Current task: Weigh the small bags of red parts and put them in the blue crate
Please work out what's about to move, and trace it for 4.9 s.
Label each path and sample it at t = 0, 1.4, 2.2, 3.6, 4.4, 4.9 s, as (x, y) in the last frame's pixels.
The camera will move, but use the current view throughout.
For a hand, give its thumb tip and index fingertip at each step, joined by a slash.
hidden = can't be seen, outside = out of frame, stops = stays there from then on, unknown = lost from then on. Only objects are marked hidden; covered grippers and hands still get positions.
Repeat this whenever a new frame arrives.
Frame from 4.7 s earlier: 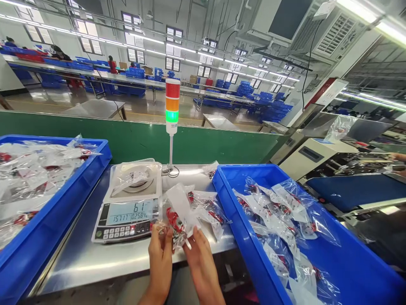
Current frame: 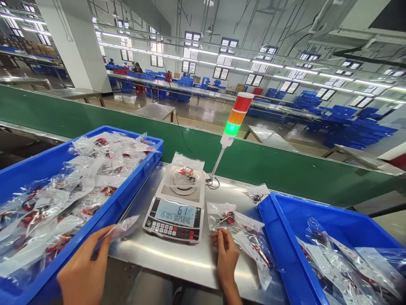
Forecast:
clear bag of red parts with white label: (124, 229) (132, 233) stops
clear bag of red parts with white label: (225, 218) (227, 222) (220, 232) (188, 171) stops
clear bag of red parts with white label: hidden hidden hidden hidden (249, 249) (213, 253)
left hand: (110, 236)/(112, 230) (219, 209)/(217, 209) (203, 211)/(203, 221) (135, 176)/(137, 176) (227, 264)/(219, 245) (202, 233)/(197, 239)
right hand: (219, 231)/(216, 231) (263, 209)/(246, 205) (254, 224)/(243, 226) (231, 186)/(227, 184) (251, 249)/(245, 233) (236, 243)/(227, 248)

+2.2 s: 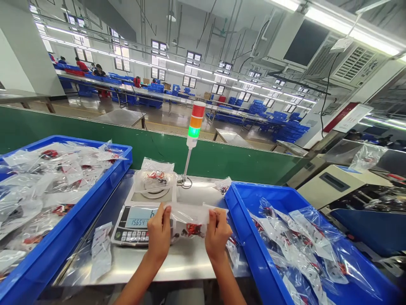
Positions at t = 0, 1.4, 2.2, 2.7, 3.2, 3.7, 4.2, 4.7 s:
clear bag of red parts with white label: (190, 224) (159, 174) stops
clear bag of red parts with white label: hidden hidden (216, 233) (186, 244) (183, 252) (181, 246) (186, 242) (218, 218)
left hand: (171, 207)/(173, 217) (97, 185)/(101, 186) (196, 249)/(192, 237) (172, 228)/(170, 236) (163, 226)/(163, 241) (161, 227)/(164, 227) (161, 223)/(166, 222) (174, 155)/(171, 156)
right hand: (213, 208)/(208, 213) (199, 182)/(197, 181) (215, 231)/(213, 220) (203, 229)/(198, 237) (208, 242)/(199, 245) (209, 229)/(204, 225) (198, 229)/(196, 229) (229, 215)/(227, 212)

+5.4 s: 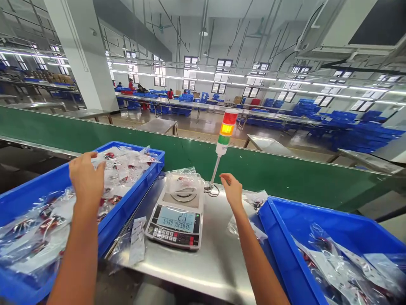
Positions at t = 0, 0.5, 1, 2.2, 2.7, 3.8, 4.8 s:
clear bag of red parts with white label: (134, 241) (134, 241) (134, 241) (134, 241) (134, 241) (134, 241) (163, 189)
clear bag of red parts with white label: (249, 229) (240, 230) (215, 253) (218, 255) (238, 222) (184, 183) hidden
left hand: (109, 154)/(108, 156) (202, 248)/(206, 254) (205, 242)/(206, 249) (199, 227)/(200, 236) (188, 163)/(186, 166) (145, 268)/(137, 243) (135, 187)/(141, 190)
right hand: (222, 179)/(219, 178) (244, 239)/(246, 227) (227, 255)/(224, 254) (233, 251)/(232, 252) (254, 221)/(253, 221) (220, 203)/(217, 202) (152, 131)/(152, 130)

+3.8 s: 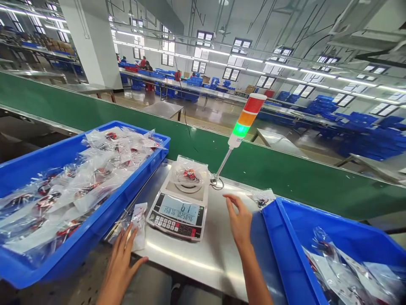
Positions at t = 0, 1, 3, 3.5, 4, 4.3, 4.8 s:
clear bag of red parts with white label: (134, 225) (167, 179) (184, 176) stops
bunch of clear bags of red parts: hidden hidden outside outside (247, 236) (242, 239) (242, 239)
left hand: (143, 253)/(137, 229) (138, 176)/(145, 179) unknown
right hand: (228, 199)/(223, 197) (159, 111)/(159, 110) outside/(402, 282) (399, 283)/(398, 249) (249, 245)/(240, 229) (242, 265)/(241, 227) (259, 287)/(264, 259)

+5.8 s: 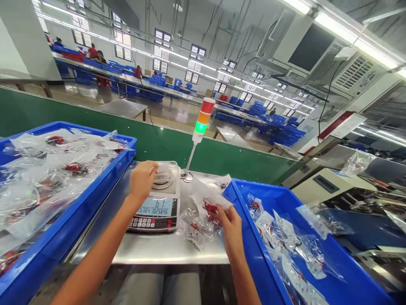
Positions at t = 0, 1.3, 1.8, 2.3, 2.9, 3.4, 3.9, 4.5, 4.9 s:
clear bag of red parts with white label: (209, 202) (157, 176) (163, 173) (93, 145) hidden hidden hidden hidden hidden
clear bag of red parts with white label: hidden (217, 206) (214, 198) (158, 175) (160, 174) (167, 174) hidden hidden hidden
clear bag of red parts with white label: (194, 229) (194, 229) (194, 229) (194, 229) (194, 229) (207, 211) (160, 173) stops
left hand: (154, 166)/(156, 167) (137, 191)/(141, 188) (157, 178)/(162, 178) (73, 143)/(73, 145) (144, 185)/(146, 183) (171, 183)/(174, 175) unknown
right hand: (216, 204)/(213, 201) (230, 204)/(228, 205) (224, 195)/(225, 195) (173, 173)/(166, 174) (198, 240)/(194, 226) (217, 214)/(214, 212) (183, 177)/(177, 173) (191, 245)/(189, 230) (216, 235)/(214, 222)

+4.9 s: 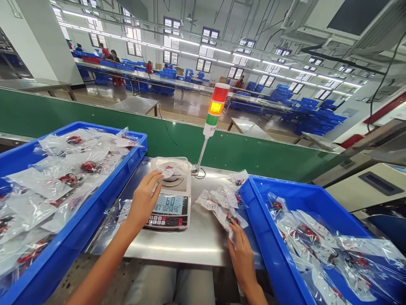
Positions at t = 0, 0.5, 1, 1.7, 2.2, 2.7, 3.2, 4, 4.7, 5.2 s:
clear bag of red parts with white label: (169, 170) (171, 172) (138, 181) (190, 258) stops
clear bag of red parts with white label: (226, 220) (242, 209) (172, 170) (171, 172) (175, 171) (144, 155) (220, 206) (204, 216) hidden hidden
clear bag of red parts with white label: hidden (212, 204) (212, 204) (212, 204) (216, 199) (173, 170) (168, 175) (172, 173) (206, 202) (205, 223)
left hand: (161, 182)/(166, 177) (163, 172)/(166, 173) (117, 180)/(117, 181) (192, 248)/(199, 244) (178, 177)/(180, 172) (139, 153)/(142, 153) (179, 211)/(181, 204) (169, 177)/(173, 173) (185, 219)/(191, 218) (125, 227)/(121, 217)
right hand: (231, 236)/(228, 222) (254, 210)/(247, 211) (189, 174)/(184, 170) (222, 230)/(221, 227) (221, 206)/(215, 204) (192, 170)/(182, 165) (221, 205)/(220, 204) (219, 203)/(215, 202) (213, 200)/(214, 205) (215, 218)/(216, 211)

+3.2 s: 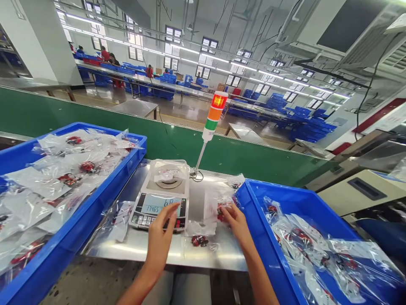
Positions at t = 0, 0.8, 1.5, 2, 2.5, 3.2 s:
clear bag of red parts with white label: (218, 208) (201, 218) hidden hidden hidden hidden
clear bag of red parts with white label: (168, 176) (172, 175) (204, 203) (203, 226) (203, 226) (204, 229)
left hand: (178, 211)/(180, 205) (169, 179)/(172, 174) (184, 219)/(190, 219) (123, 228)/(118, 218) (116, 237)/(111, 228) (189, 216)/(189, 230)
right hand: (218, 207)/(217, 206) (216, 205)/(213, 204) (211, 202)/(212, 207) (212, 220)/(213, 213) (215, 221)/(216, 215) (213, 219)/(210, 224)

